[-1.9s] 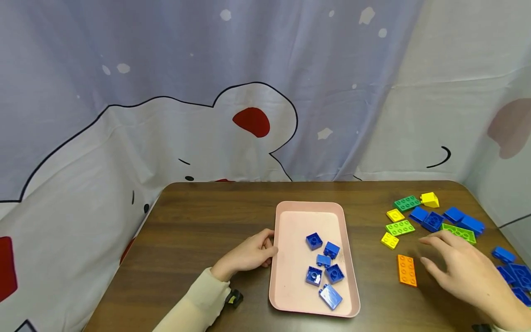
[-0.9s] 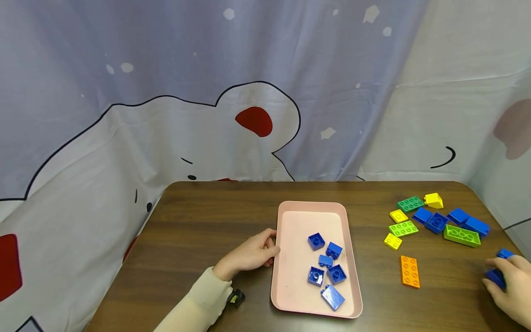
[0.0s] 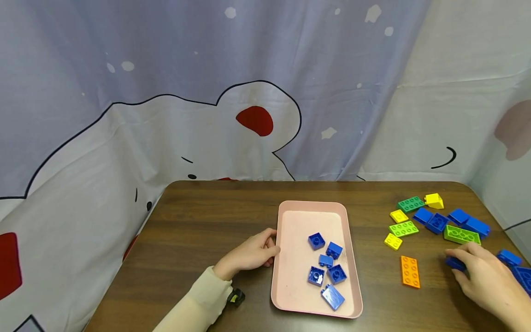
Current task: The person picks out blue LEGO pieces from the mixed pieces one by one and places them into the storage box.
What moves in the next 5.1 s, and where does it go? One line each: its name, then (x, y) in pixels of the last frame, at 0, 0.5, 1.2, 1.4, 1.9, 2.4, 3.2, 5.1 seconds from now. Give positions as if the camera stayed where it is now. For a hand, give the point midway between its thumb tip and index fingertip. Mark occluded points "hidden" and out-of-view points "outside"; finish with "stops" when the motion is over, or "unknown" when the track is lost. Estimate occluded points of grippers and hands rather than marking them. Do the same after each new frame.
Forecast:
small blue square brick: (455, 264) (454, 259) (397, 250) (367, 252) (318, 255) (303, 258) stops
small blue brick: (521, 301) (521, 301) (521, 301) (521, 301) (521, 301) (521, 301) (521, 301) (503, 291)
large blue rectangular brick: (524, 279) (524, 279) (524, 279) (524, 279) (524, 279) (524, 279) (524, 279) (500, 267)
right hand: (444, 261) (443, 255) (384, 248) (355, 250) (307, 254) (299, 257) (361, 246) (482, 272)

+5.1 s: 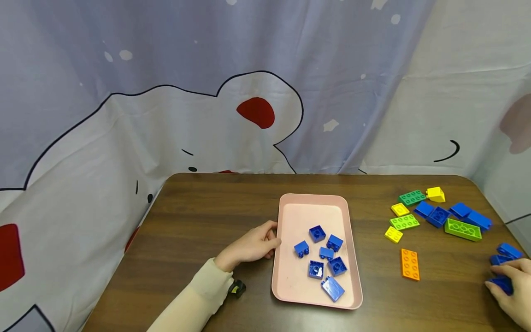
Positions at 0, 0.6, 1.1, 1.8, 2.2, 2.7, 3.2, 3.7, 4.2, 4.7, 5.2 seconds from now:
small blue brick: (502, 285) (438, 256) (416, 248) (419, 250) (387, 242) (330, 267) (302, 289) (298, 293) stops
large blue rectangular brick: (500, 261) (480, 254) (461, 248) stops
right hand: (481, 266) (420, 250) (398, 246) (406, 249) (377, 242) (319, 267) (293, 287) (297, 280) (342, 264) (398, 249) (429, 247)

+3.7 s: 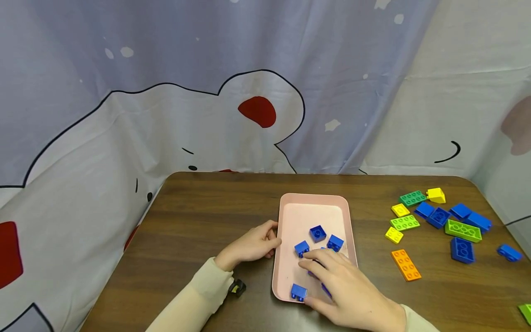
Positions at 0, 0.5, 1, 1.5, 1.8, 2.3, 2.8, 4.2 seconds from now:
large blue rectangular brick: (462, 250) (462, 250) (462, 250) (458, 251) (457, 252) (454, 253) (452, 261) (386, 243)
right hand: (297, 280) (343, 264) (398, 249) (429, 248) (430, 250) (441, 249) (438, 255) (372, 238)

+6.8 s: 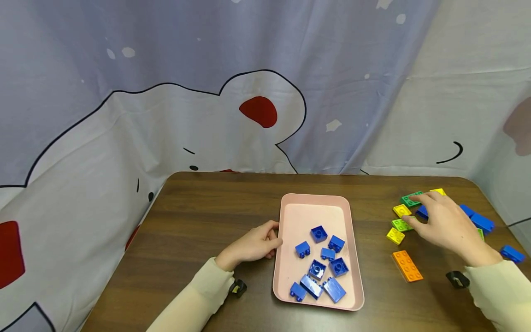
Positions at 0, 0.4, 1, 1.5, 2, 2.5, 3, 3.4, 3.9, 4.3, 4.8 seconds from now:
blue square brick: (423, 211) (425, 210) (424, 210) (422, 212) (395, 218) (349, 246) (341, 272) (343, 282) stops
right hand: (399, 209) (411, 204) (415, 208) (411, 209) (385, 217) (340, 244) (329, 272) (325, 283) (330, 277) (346, 259) (360, 246)

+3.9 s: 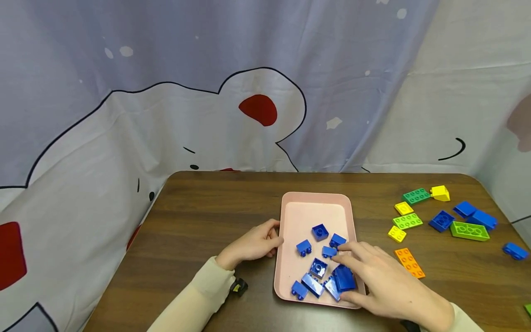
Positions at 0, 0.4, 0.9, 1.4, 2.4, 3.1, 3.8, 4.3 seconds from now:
blue rectangular brick: (441, 221) (441, 221) (441, 221) (440, 223) (439, 226) (435, 226) (376, 215) (344, 221)
right hand: (331, 276) (347, 258) (361, 244) (396, 222) (428, 224) (426, 224) (370, 214) (337, 220)

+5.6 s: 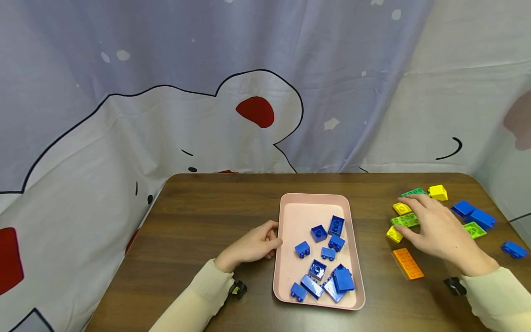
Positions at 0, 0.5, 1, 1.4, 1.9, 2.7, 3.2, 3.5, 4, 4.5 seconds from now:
long blue brick: (481, 219) (476, 217) (471, 214) (468, 213) (472, 212) (399, 212) (335, 232) (322, 243) (314, 250) (312, 252)
right hand: (391, 214) (428, 207) (455, 209) (457, 210) (462, 209) (382, 207) (321, 230) (306, 241) (300, 250) (304, 244)

